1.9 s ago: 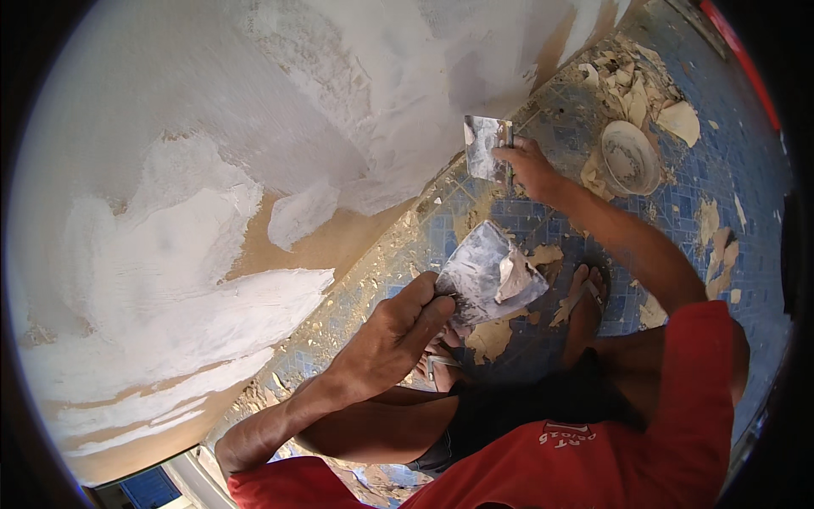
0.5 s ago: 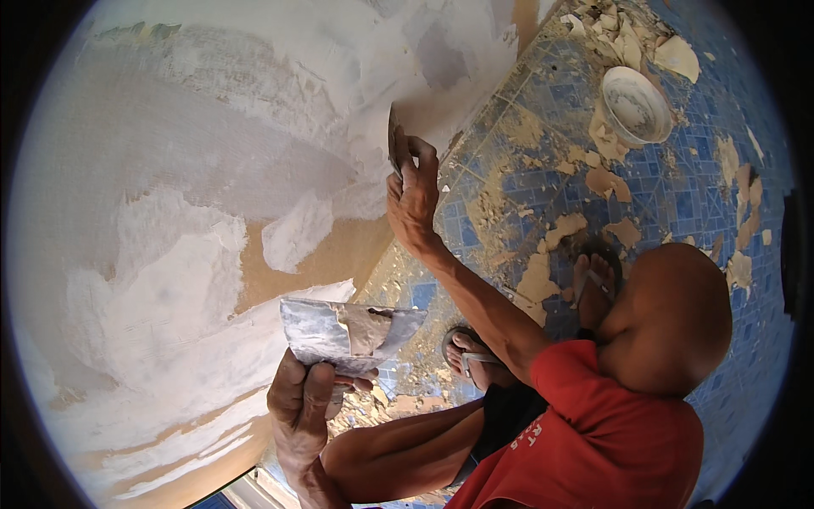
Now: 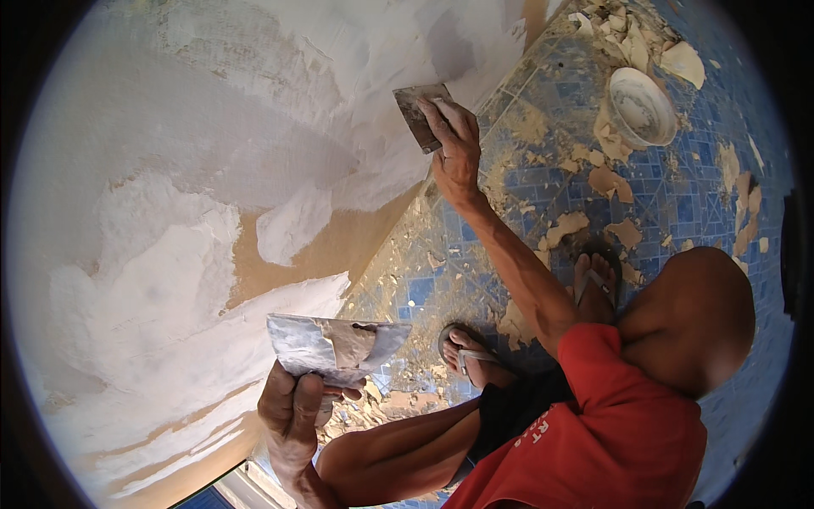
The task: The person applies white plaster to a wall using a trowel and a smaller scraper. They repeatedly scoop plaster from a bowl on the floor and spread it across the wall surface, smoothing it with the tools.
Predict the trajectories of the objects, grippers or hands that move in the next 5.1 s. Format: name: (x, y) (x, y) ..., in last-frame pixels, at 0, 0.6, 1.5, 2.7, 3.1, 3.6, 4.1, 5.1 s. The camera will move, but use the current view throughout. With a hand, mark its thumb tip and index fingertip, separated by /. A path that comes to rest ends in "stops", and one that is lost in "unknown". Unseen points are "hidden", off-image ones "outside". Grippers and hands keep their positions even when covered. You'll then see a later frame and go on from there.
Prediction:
wide putty knife with handle: (326, 358) (322, 353) (321, 344) (334, 342) (331, 344) (340, 345) (356, 337) (366, 328)
small rectangular metal scraper: (425, 116) (410, 124) (426, 119) (399, 132) (462, 183) (423, 144) (455, 146) (458, 125)
left hand: (307, 370)/(321, 351) (305, 368)/(316, 350) (305, 362)/(315, 341) (315, 361)/(323, 342) (314, 359)/(321, 341) (321, 364)/(328, 340) (337, 353)/(346, 343) (346, 344)/(354, 342)
right hand: (443, 145)/(422, 106) (408, 156)/(420, 110) (411, 142)/(417, 119) (389, 169)/(393, 144) (462, 186)/(459, 184) (410, 165)/(416, 144) (450, 144)/(446, 145) (444, 136)/(448, 143)

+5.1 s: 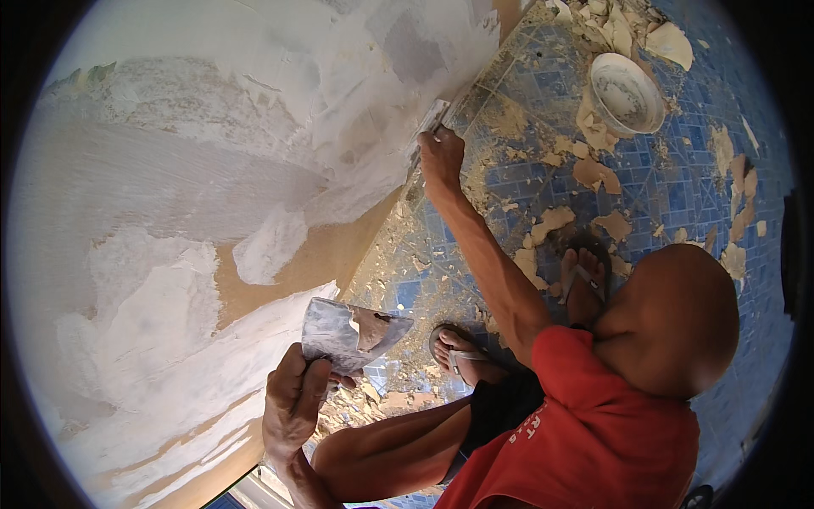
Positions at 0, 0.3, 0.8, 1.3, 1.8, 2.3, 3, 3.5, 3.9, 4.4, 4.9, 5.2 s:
wide putty knife with handle: (343, 344) (349, 337) (343, 346) (336, 325) (342, 313) (351, 320) (349, 332) (353, 331) (372, 338) (372, 347) stops
small rectangular metal scraper: (432, 127) (379, 173) (385, 180) (433, 170) (370, 196) (439, 190) (382, 171) (424, 209) (420, 224) (419, 192) (419, 134) (436, 124)
left hand: (324, 360)/(333, 357) (330, 355)/(338, 355) (326, 363)/(334, 363) (321, 340)/(333, 336) (326, 334)/(337, 336) (333, 342)/(339, 346) (332, 354)/(339, 360) (338, 353)/(342, 358) (353, 359)/(351, 364) (355, 370)/(355, 371) stops
right hand: (418, 140)/(423, 147) (385, 199)/(381, 183) (386, 209)/(383, 185) (430, 188)/(432, 176) (373, 223)/(378, 192) (438, 195)/(437, 198) (371, 198)/(385, 166) (435, 210)/(450, 182) (445, 215)/(430, 205) (421, 188)/(421, 186) (417, 139)/(423, 137) (439, 125)/(442, 124)

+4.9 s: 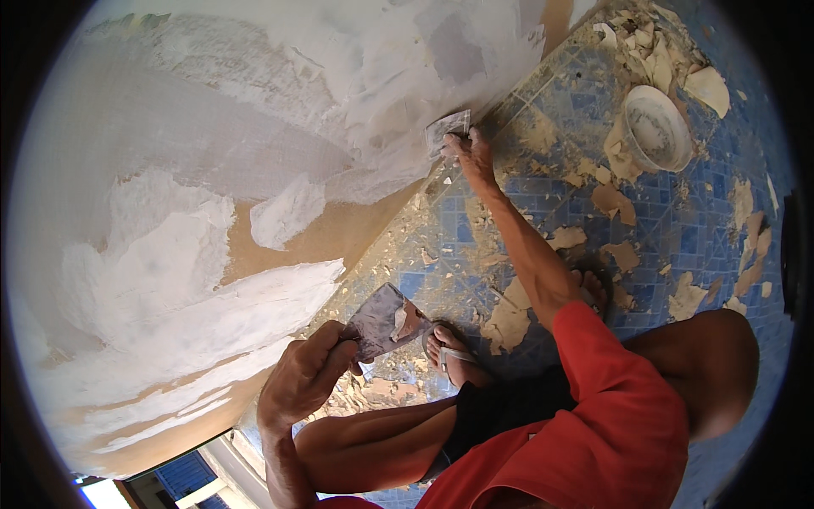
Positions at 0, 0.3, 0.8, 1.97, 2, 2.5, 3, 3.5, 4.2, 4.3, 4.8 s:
wide putty knife with handle: (374, 330) (370, 330) (371, 336) (346, 265) (345, 265) (322, 280) (284, 281) (316, 304) (324, 314) (325, 312) (337, 311)
small rectangular metal scraper: (449, 131) (468, 124) (452, 120) (457, 159) (448, 162) (391, 208) (444, 164) outside outside (333, 13) outside
left hand: (354, 347)/(353, 349) (351, 348)/(350, 349) (352, 354)/(349, 355) (327, 277)/(345, 273) (327, 276)/(345, 271) (310, 276)/(335, 269) (267, 293)/(292, 282) (298, 325)/(320, 310) (309, 341)/(326, 338) (310, 341)/(327, 338) (324, 338)/(337, 331)
right hand: (447, 136)/(453, 135) (470, 126)/(473, 126) (455, 122)/(471, 120) (491, 135)/(478, 129) (480, 141)/(473, 130) (435, 207)/(399, 199) (456, 164)/(449, 147) (446, 26)/outside (331, 5)/outside (368, 14)/(299, 4) outside/(222, 2)

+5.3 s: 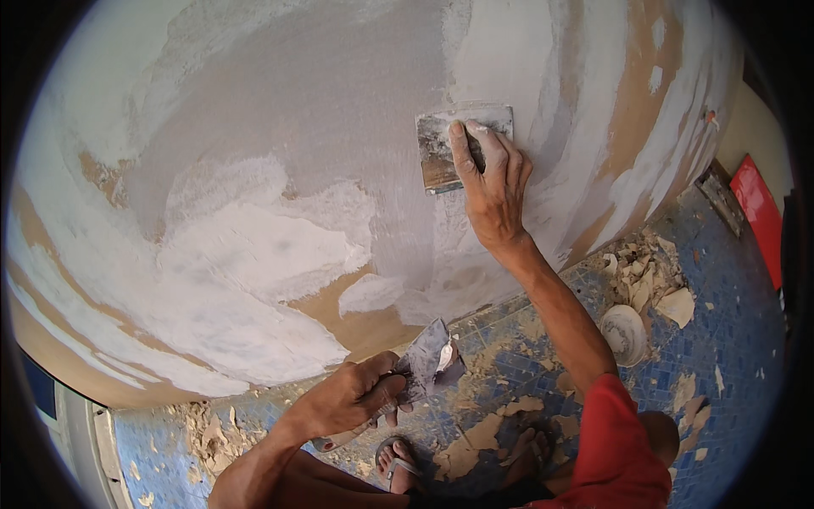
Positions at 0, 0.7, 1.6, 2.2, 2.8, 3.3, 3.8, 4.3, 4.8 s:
small rectangular metal scraper: (464, 148) (441, 192) (438, 150) (469, 169) (468, 156) (518, 146) (481, 222) (449, 197) (497, 180)
right hand: (471, 164)/(451, 131) (443, 202)/(428, 171) (443, 172)/(425, 134) (477, 178)/(453, 153) (473, 167)/(458, 137) (519, 166)/(513, 128) (490, 235)/(472, 212) (455, 211)/(431, 193) (500, 191)/(487, 167)

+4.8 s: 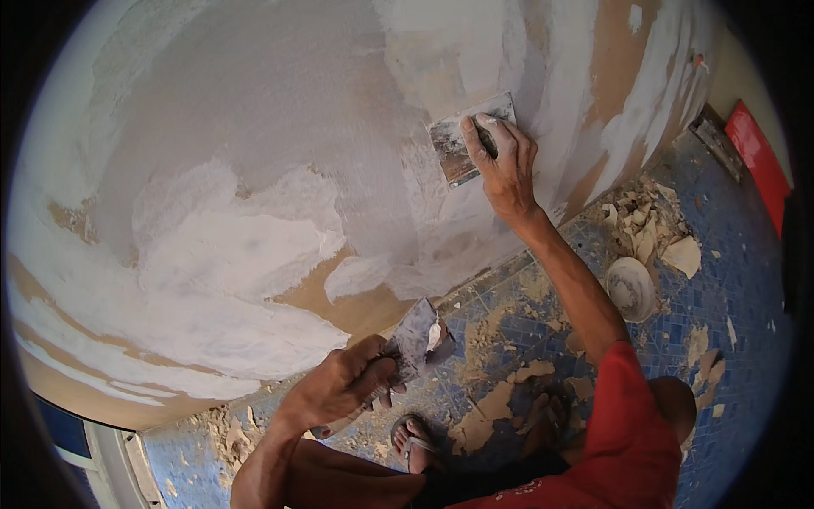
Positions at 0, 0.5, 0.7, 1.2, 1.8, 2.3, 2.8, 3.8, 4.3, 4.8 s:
wide putty knife with handle: (407, 349) (406, 351) (395, 346) (366, 311) (352, 311) (370, 318) (383, 325) (386, 326) (380, 340) (371, 335)
small rectangular metal scraper: (473, 139) (492, 119) (452, 194) (454, 269) (482, 239) (482, 183) (492, 165) (483, 164) (490, 214) (408, 246)
left hand: (391, 367)/(389, 369) (387, 364)/(389, 367) (378, 357)/(382, 362) (350, 317)/(366, 323) (331, 315)/(350, 317) (350, 325)/(363, 333) (361, 335)/(372, 338) (364, 338)/(376, 346) (363, 351)/(370, 351) (353, 344)/(360, 346)
right hand: (480, 150)/(460, 126) (505, 147)/(490, 105) (464, 203)/(439, 187) (480, 268)/(446, 258) (515, 238)/(480, 226) (484, 194)/(470, 175) (504, 180)/(488, 152) (486, 195)/(488, 157) (484, 246)/(497, 208) (414, 264)/(410, 233)

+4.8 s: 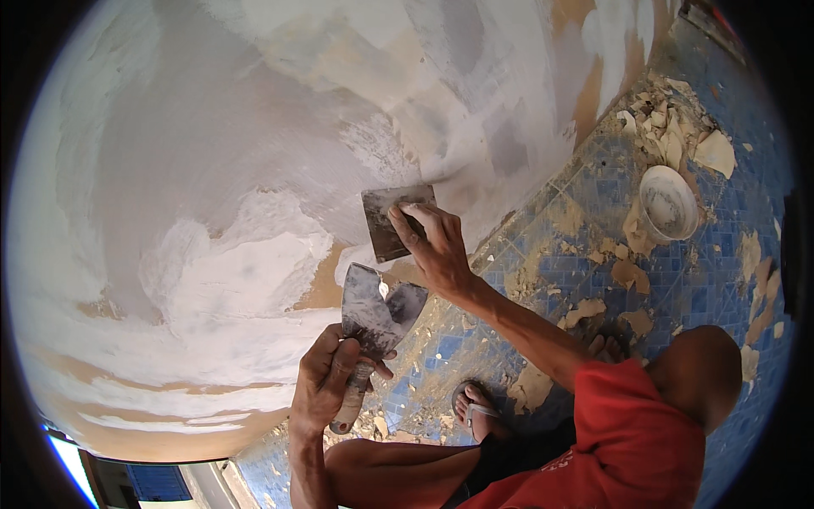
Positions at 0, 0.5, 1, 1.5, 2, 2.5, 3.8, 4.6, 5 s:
wide putty knife with handle: (373, 326) (372, 329) (375, 333) (360, 328) (367, 332) (368, 334) (338, 340) (376, 335) (382, 343)
small rectangular metal scraper: (399, 221) (420, 185) (468, 139) (441, 244) (465, 145) (423, 185) (362, 227) (412, 302) (436, 284)
left hand: (353, 340)/(367, 338) (353, 342)/(364, 340) (357, 348)/(365, 346) (341, 339)/(357, 339) (347, 347)/(362, 343) (350, 348)/(361, 342) (319, 352)/(333, 350) (359, 337)/(379, 343) (362, 343)/(381, 354)
right hand: (415, 236)/(393, 210) (433, 209)/(418, 176) (467, 179)/(472, 137) (442, 264)/(438, 250) (489, 178)/(472, 139) (428, 217)/(428, 174) (373, 253)/(358, 212) (423, 311)/(401, 298) (439, 286)/(419, 272)

